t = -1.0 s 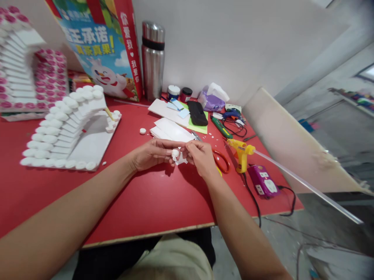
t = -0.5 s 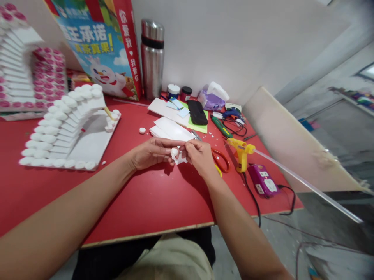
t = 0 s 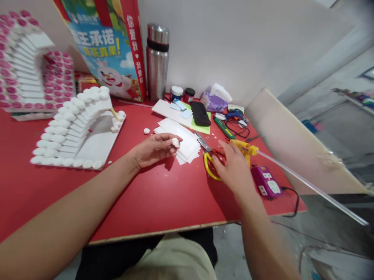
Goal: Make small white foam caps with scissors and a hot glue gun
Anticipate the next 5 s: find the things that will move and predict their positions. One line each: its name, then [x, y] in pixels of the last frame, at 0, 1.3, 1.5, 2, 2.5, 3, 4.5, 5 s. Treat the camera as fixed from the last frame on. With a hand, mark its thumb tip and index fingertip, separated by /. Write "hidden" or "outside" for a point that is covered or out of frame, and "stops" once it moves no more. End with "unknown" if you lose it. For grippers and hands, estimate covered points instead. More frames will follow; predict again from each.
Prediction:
small round white cap: [175, 142] [177, 141] [177, 140] [177, 141] [179, 143] [182, 145] [186, 146] [183, 144]
scissors with yellow and red handles: [210, 154] [199, 160] [194, 160] [193, 160] [192, 162] [195, 163] [212, 163] [210, 161]
left hand: [175, 143]/[181, 140] [180, 143]/[175, 138] [180, 143]/[174, 138] [180, 144]/[174, 140] [182, 146]/[175, 141] stops
right hand: [215, 155]/[215, 143] [187, 174]/[199, 155] [183, 175]/[194, 157] [180, 175]/[191, 155] [178, 173]/[191, 158] [185, 169]/[193, 159] [202, 165]/[206, 159] [197, 168]/[205, 155]

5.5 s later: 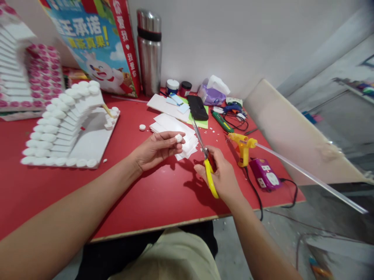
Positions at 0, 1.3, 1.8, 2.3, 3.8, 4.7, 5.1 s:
scissors with yellow and red handles: [206, 156] [197, 160] [196, 160] [197, 162] [207, 158] [197, 159] [196, 159]
left hand: [179, 140]/[182, 135] [181, 143]/[181, 140] [180, 143]/[180, 142] [182, 144]/[180, 144] [181, 143]/[181, 135] [180, 141]/[180, 137] [179, 141]/[177, 138]
right hand: [194, 164]/[202, 150] [183, 169]/[195, 152] [185, 170]/[195, 154] [187, 171]/[196, 155] [196, 165]/[204, 153] [186, 167]/[197, 150] [186, 169]/[195, 153]

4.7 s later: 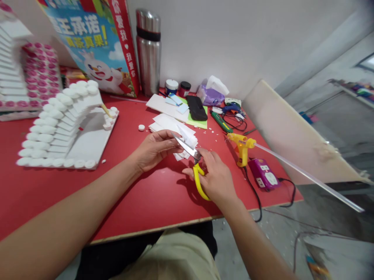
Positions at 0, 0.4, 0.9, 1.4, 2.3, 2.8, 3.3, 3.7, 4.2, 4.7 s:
scissors with yellow and red handles: [197, 159] [196, 159] [209, 154] [207, 153] [197, 159] [196, 158] [198, 160] [217, 151] [214, 148] [223, 147]
left hand: [180, 142]/[179, 137] [179, 141]/[177, 138] [179, 141]/[178, 137] [182, 144]/[180, 136] [179, 142]/[177, 135] [180, 142]/[176, 136] [180, 141]/[175, 137] [181, 146]/[179, 136] [183, 149]/[184, 140] [178, 140]/[176, 134]
right hand: [185, 167]/[196, 150] [185, 169]/[195, 153] [196, 159]/[204, 152] [195, 160]/[204, 151] [186, 167]/[197, 150] [187, 167]/[197, 150] [189, 167]/[197, 154] [212, 156]/[219, 150] [209, 149]/[210, 146] [176, 138]/[176, 142]

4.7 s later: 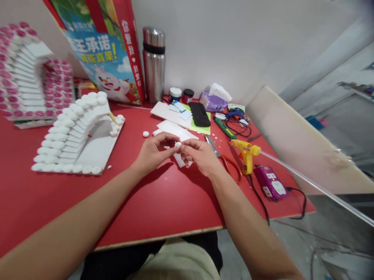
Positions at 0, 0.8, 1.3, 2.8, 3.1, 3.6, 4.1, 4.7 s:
small round white cap: [178, 145] [184, 146] [186, 143] [144, 131] [139, 129] stops
stack of white tissue sheets: [175, 134] [175, 134] [175, 134] [175, 134] [175, 134] [175, 134] [176, 140] [193, 127]
left hand: [180, 147]/[179, 141] [182, 147]/[178, 147] [180, 147]/[181, 144] [141, 133]/[141, 135] [142, 134]/[142, 126] [143, 131]/[146, 130] [146, 130]/[151, 127] [153, 143]/[159, 127]
right hand: [178, 145]/[179, 148] [178, 148]/[181, 149] [182, 143]/[181, 147] [191, 137]/[187, 139] [195, 135]/[192, 135] [179, 151]/[180, 143] [183, 144]/[182, 143] [197, 139]/[196, 137]

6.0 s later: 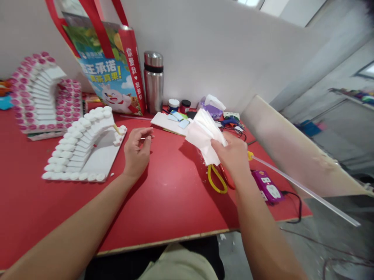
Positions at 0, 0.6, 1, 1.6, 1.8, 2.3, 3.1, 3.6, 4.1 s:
stack of white tissue sheets: [205, 136] [171, 139] stops
single white tissue sheet: hidden hidden [171, 134] [173, 148] [176, 154] [177, 157] [176, 160] stops
left hand: [150, 136]/[153, 131] [151, 138]/[153, 132] [153, 139]/[155, 133] [166, 143]/[164, 136] [167, 143]/[168, 139] [161, 140]/[161, 139] [159, 135]/[164, 140] [165, 143]/[166, 141] [165, 145]/[164, 145]
right hand: [214, 140]/[213, 141] [184, 149]/[182, 144] [184, 137]/[182, 140] [181, 137]/[178, 141] [176, 144]/[177, 144] [178, 146]/[177, 138] [181, 148]/[174, 147] [174, 149]/[172, 145] [176, 147]/[175, 147]

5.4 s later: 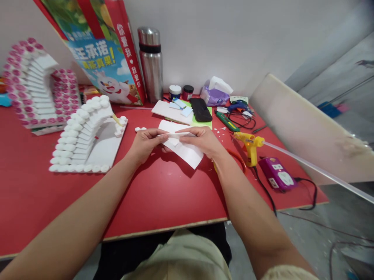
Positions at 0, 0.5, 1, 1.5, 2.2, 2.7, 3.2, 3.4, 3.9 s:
single white tissue sheet: [183, 149] [184, 146] [185, 151] [188, 146] [182, 145] [182, 146] [187, 150] [189, 159] [189, 157]
left hand: [169, 136]/[170, 135] [166, 134]/[172, 133] [173, 142]/[171, 145] [172, 141]/[171, 142] [170, 140]/[172, 136] [167, 137]/[171, 136] [169, 141]/[171, 140] [172, 146]/[173, 146] [173, 140]/[173, 142]
right hand: [180, 140]/[177, 133] [189, 140]/[181, 136] [188, 144]/[179, 142] [199, 125]/[195, 127] [179, 142]/[175, 137] [181, 142]/[173, 142] [209, 117]/[203, 119] [174, 141]/[174, 145] [170, 144]/[174, 149]

